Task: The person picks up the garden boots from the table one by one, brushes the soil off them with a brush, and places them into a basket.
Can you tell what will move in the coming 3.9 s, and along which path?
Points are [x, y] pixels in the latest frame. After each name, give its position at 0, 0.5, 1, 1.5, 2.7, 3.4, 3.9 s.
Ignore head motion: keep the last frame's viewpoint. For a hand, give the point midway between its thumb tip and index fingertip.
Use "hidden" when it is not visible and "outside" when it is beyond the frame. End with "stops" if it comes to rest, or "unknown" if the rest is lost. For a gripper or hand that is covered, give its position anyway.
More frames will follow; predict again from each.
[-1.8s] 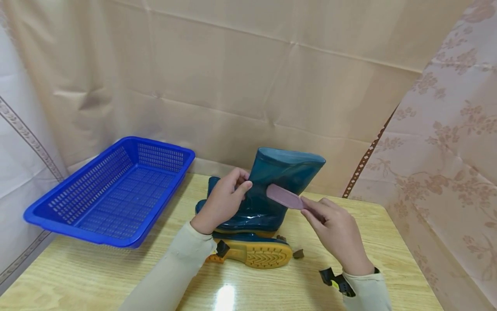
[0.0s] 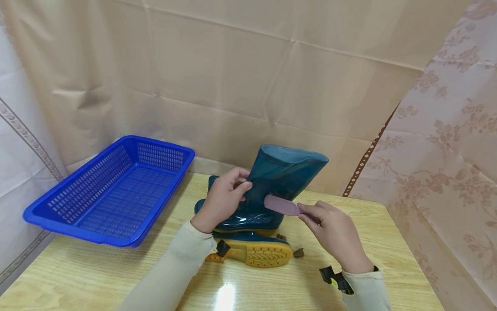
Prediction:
teal rubber boot with yellow sole: [266, 193] [267, 194] [267, 193] [266, 194] [271, 196] [267, 187] [260, 170]
mauve hand brush: [291, 208] [289, 205] [291, 200] [294, 205] [284, 210] [304, 204] [321, 197]
left hand: [253, 180] [255, 181] [255, 182] [254, 182] [259, 186] [256, 170] [243, 150]
right hand: [299, 212] [298, 209] [301, 205] [301, 209] [292, 213] [316, 212] [332, 209]

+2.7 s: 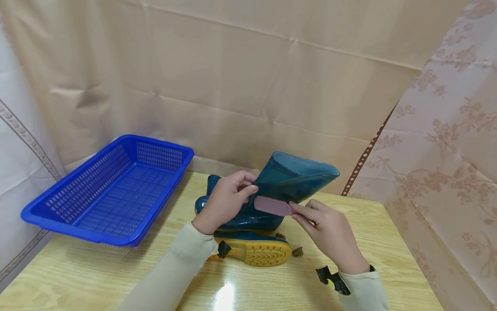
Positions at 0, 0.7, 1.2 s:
teal rubber boot with yellow sole: [270, 195] [267, 186] [259, 169]
mauve hand brush: [283, 209] [303, 203] [320, 196]
left hand: [259, 185] [255, 169] [242, 149]
right hand: [292, 212] [316, 211] [331, 208]

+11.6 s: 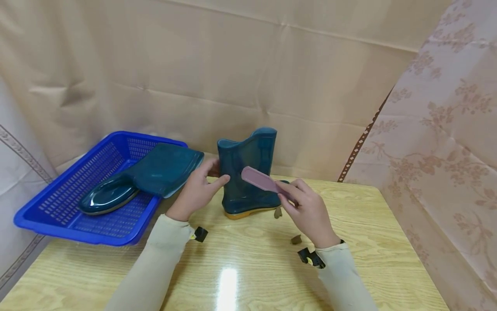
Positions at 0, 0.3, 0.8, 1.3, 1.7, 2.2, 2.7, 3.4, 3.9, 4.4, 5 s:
brown clump of soil: [245, 174] [245, 174] hidden hidden hidden hidden hidden [255, 172] stops

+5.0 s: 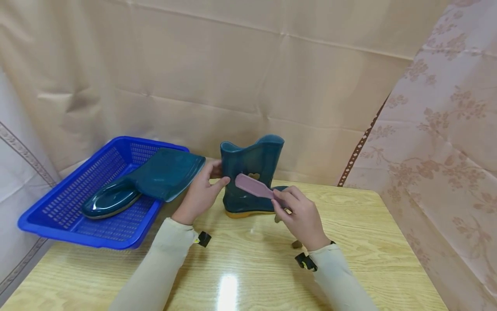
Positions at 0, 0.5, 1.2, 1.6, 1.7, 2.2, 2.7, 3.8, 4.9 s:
mauve hand brush: [262, 190] [273, 195] [270, 193] [274, 197] [275, 197] [266, 192] [277, 200] [280, 200] [266, 197]
brown clump of soil: [254, 175] [253, 176] [254, 176] [254, 177] [254, 177] [255, 177] [255, 180] [258, 182] [269, 248]
right hand: [274, 198] [283, 203] [281, 202] [285, 205] [286, 205] [277, 202] [288, 207] [291, 208] [277, 204]

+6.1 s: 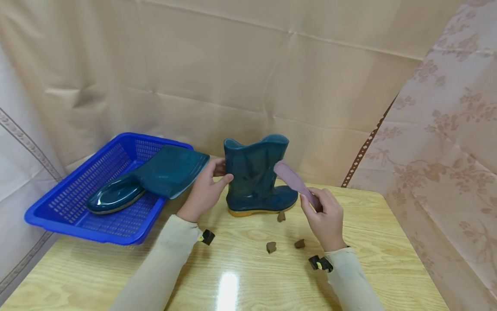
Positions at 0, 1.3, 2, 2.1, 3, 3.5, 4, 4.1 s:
teal rubber boot with yellow sole: [255, 180] [236, 172] [248, 174] [249, 177] [253, 180] [267, 185] [253, 187] [256, 187]
left hand: [231, 168] [214, 164] [229, 173] [237, 175] [253, 179] [271, 189] [254, 158] [256, 160]

